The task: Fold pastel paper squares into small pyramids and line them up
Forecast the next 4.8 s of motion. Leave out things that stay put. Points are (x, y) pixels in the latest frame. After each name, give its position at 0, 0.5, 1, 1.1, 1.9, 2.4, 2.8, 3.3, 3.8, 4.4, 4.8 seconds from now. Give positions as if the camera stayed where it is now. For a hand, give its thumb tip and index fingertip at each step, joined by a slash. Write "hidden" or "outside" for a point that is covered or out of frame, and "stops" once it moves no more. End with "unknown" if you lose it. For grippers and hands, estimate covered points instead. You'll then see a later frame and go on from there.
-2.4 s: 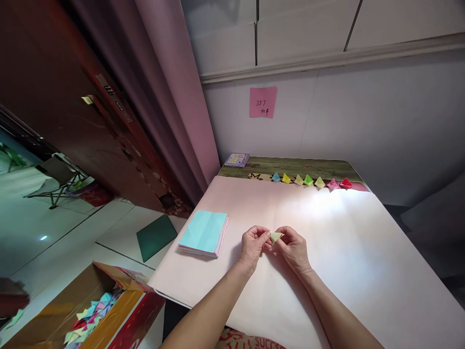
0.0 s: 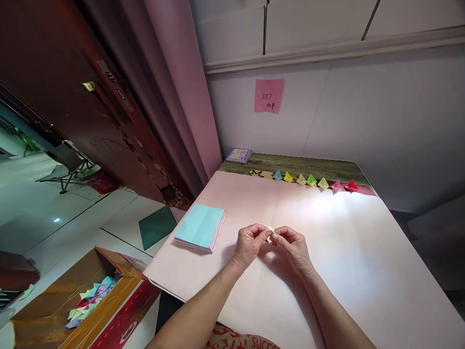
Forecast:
left hand: (273, 232)/(273, 236) (273, 230)/(267, 220) (270, 230)/(266, 224) (269, 229)/(265, 223) (272, 230)/(268, 239) (271, 231)/(270, 238) (271, 237)/(275, 235) (271, 243)/(276, 240) (268, 232)/(265, 234) stops
right hand: (274, 236)/(274, 237) (275, 231)/(278, 236) (274, 232)/(277, 233) (276, 231)/(274, 233) (274, 232)/(275, 244) (272, 234)/(275, 247) (279, 229)/(273, 245) (277, 232)/(271, 235) stops

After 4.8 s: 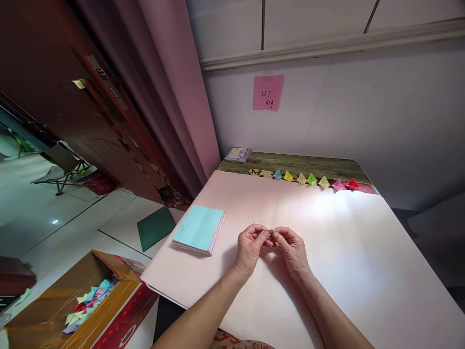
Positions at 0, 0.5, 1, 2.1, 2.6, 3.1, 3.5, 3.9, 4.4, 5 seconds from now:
left hand: (270, 231)/(268, 233) (271, 234)/(266, 238) (270, 233)/(262, 232) (271, 233)/(266, 246) (248, 228)/(250, 224) (268, 232)/(272, 235) (270, 237)/(272, 240) (265, 237)/(264, 239) (260, 239)/(269, 241) (261, 240)/(267, 240)
right hand: (274, 233)/(273, 235) (274, 235)/(272, 239) (273, 236)/(278, 234) (272, 240)/(274, 253) (283, 229)/(280, 227) (276, 232)/(274, 232) (274, 234)/(275, 239) (277, 232)/(277, 237) (283, 238)/(276, 237) (278, 239)/(273, 238)

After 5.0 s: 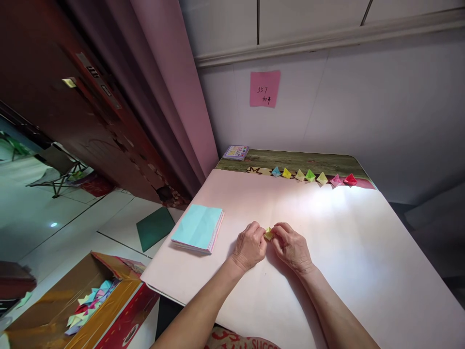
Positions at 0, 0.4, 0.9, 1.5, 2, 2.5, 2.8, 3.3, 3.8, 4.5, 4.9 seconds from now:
left hand: (260, 238)/(266, 237) (265, 236)/(268, 235) (264, 235)/(266, 234) (261, 229)/(265, 232) (265, 230)/(269, 232) (262, 227)/(266, 223) (263, 230)/(266, 231) (261, 231)/(265, 231) (264, 232)/(266, 231) stops

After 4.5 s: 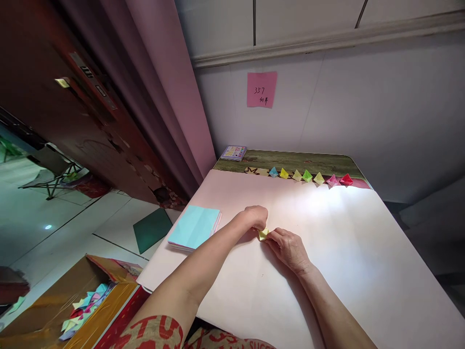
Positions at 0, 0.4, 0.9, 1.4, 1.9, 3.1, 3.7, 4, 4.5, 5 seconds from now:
pale yellow origami pyramid: (263, 234) (263, 235) (262, 236) (263, 235) (263, 235) (271, 194) (258, 169) (262, 172) stops
left hand: (258, 234)/(260, 232) (261, 236)/(261, 231) (258, 237)/(260, 235) (258, 234)/(258, 234) (258, 235)/(258, 235) (250, 233)/(253, 232) (248, 238)/(253, 234) (249, 237)/(254, 234) (258, 254)/(262, 249) (219, 251)/(207, 226)
right hand: (268, 238)/(269, 243) (268, 237)/(268, 239) (270, 237)/(270, 242) (269, 238)/(270, 244) (270, 238)/(268, 242) (275, 199)/(274, 200) (260, 169)/(260, 170) (279, 193)/(279, 198) (290, 226)/(290, 227) (291, 230)/(291, 230)

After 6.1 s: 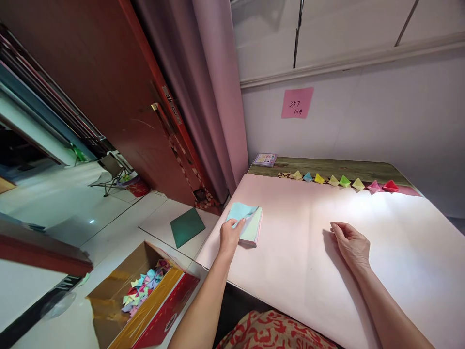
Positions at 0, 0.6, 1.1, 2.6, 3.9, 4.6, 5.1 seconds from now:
light blue paper square: (241, 214) (244, 206) (306, 228) (297, 223) (303, 224) (303, 233) (304, 230)
left hand: (244, 219)/(240, 229) (251, 219)/(255, 219) (297, 242)/(305, 241) (296, 225)/(293, 224) (305, 232)/(303, 231) (296, 226)/(294, 224) (303, 232)/(303, 234)
right hand: (334, 225)/(332, 226) (328, 226)/(329, 222) (325, 240)/(319, 230) (310, 237)/(310, 233) (311, 233)/(310, 234) (308, 237)/(306, 241) (312, 233)/(312, 233)

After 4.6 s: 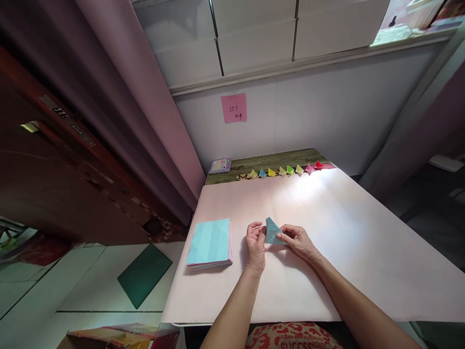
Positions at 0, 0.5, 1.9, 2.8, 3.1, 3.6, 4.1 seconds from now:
light blue paper square: (273, 232) (274, 228) (277, 242) (284, 241) (288, 244) (290, 250) (289, 243)
left hand: (265, 228)/(264, 226) (273, 232)/(273, 233) (272, 237)/(277, 240) (277, 238)/(278, 240) (281, 240)/(282, 242) (283, 242)/(283, 240) (282, 240)/(282, 233)
right hand: (278, 234)/(278, 238) (280, 229)/(280, 228) (278, 231)/(277, 235) (283, 230)/(283, 230) (289, 237)/(287, 233) (290, 243)/(286, 237) (287, 245)/(285, 236)

